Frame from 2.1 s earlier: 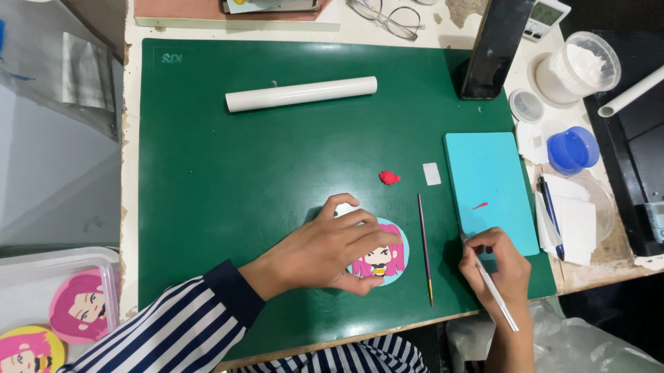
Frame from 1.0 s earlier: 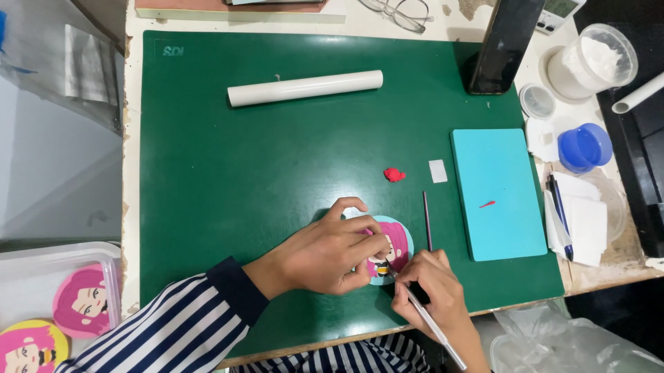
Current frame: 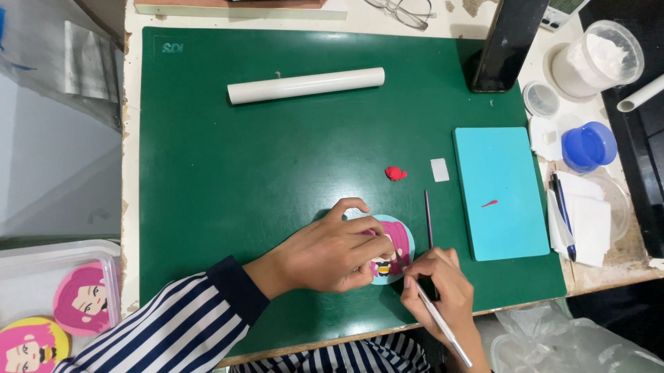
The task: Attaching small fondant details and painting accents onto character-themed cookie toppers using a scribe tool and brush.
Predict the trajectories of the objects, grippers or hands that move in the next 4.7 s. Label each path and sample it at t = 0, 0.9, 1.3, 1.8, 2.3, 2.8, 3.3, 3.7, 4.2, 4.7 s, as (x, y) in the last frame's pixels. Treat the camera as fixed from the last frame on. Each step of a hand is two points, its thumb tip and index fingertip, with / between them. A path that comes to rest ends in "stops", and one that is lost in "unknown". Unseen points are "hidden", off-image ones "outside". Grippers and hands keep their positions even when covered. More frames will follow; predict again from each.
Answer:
silver craft knife: (435, 312) (439, 309) (441, 307) (424, 299) (416, 308) (414, 315) (427, 313) (425, 313) stops
right hand: (406, 275)/(408, 282) (416, 284)/(401, 276) (419, 283)/(406, 278) (399, 261)/(417, 283) (404, 270)/(411, 297) (404, 275)/(410, 301) (414, 271)/(420, 298) (410, 274)/(418, 301) stops

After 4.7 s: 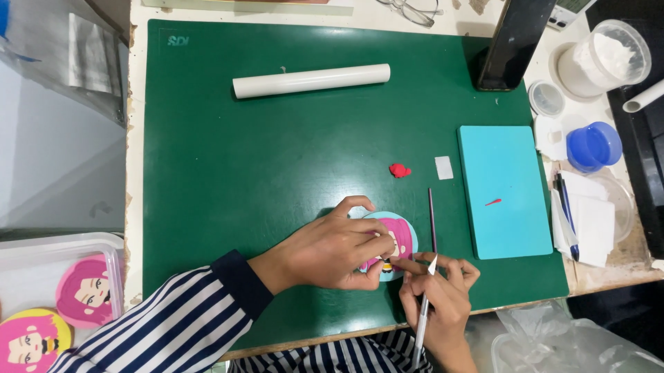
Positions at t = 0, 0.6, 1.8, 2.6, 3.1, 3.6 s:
left hand: (380, 254)/(378, 257) (381, 256)/(379, 256) (378, 252)/(382, 255) (362, 226)/(376, 243) (359, 229)/(378, 245) (357, 228)/(383, 228)

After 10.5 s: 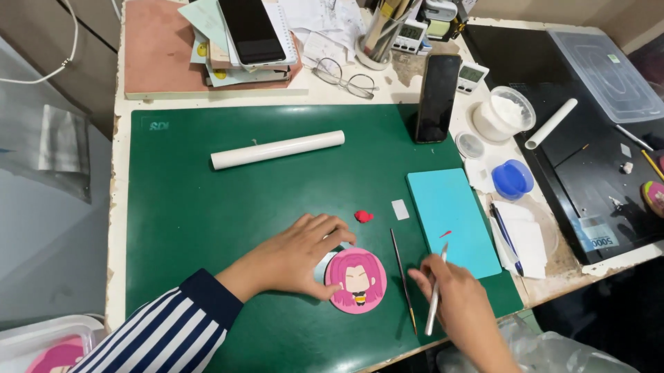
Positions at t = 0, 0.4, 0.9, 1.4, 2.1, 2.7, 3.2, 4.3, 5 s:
pink-rimmed character topper: (356, 280) (353, 252) (353, 233) (352, 227) (367, 235) (384, 240) (374, 228) (441, 229) (457, 233)
silver craft knife: (436, 289) (437, 298) (421, 312) (423, 310) (474, 270) (460, 282) (471, 263) (460, 288) (460, 287)
thin purple paintbrush: (404, 281) (421, 272) (433, 295) (433, 296) (412, 282) stops
left hand: (337, 290)/(352, 244) (341, 309)/(362, 253) (352, 312)/(370, 249) (352, 309)/(370, 249) (352, 313)/(371, 250) (352, 312)/(372, 253) stops
right hand: (408, 277)/(425, 275) (423, 289)/(430, 287) (406, 291)/(408, 291) (406, 290)/(408, 290) (451, 250)/(469, 266) (446, 253)/(448, 262) (452, 247)/(470, 261) (445, 262)/(453, 278) (446, 260)/(453, 278)

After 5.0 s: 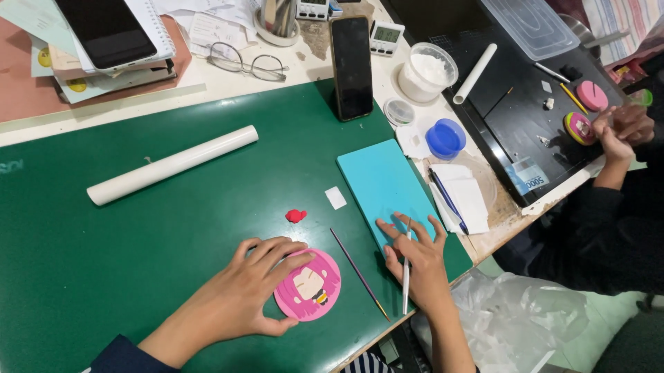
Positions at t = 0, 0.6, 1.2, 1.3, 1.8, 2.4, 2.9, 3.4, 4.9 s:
silver craft knife: (407, 267) (403, 262) (430, 257) (433, 263) (410, 263) (410, 264) (413, 270) (409, 266) (410, 256)
right hand: (389, 243)/(399, 259) (382, 242)/(393, 252) (426, 245)/(426, 217) (426, 243)/(424, 225) (396, 238)/(396, 233) (395, 239)/(382, 230) (395, 238)/(396, 252) (391, 240)/(381, 235) (393, 237)/(397, 235)

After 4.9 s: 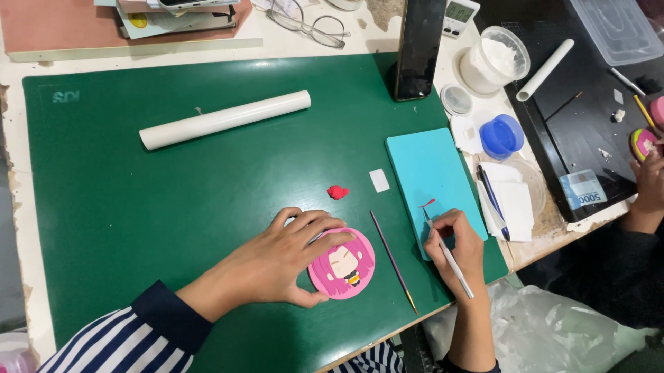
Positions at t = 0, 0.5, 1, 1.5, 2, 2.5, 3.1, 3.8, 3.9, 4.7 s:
silver craft knife: (447, 253) (449, 251) (411, 310) (378, 323) (375, 322) (374, 321) (383, 317) (395, 317) stops
left hand: (327, 300)/(350, 237) (327, 301)/(349, 237) (335, 291)/(348, 252) (336, 291)/(342, 267) (335, 290)/(338, 274) (335, 289)/(339, 273) (335, 289)/(340, 272) (335, 288)/(345, 266) stops
right hand: (432, 231)/(436, 230) (432, 230)/(436, 231) (389, 279)/(392, 280) (362, 293)/(364, 299) (363, 292)/(364, 300) (363, 293)/(364, 299) (365, 290)/(368, 292) (378, 286)/(382, 284) stops

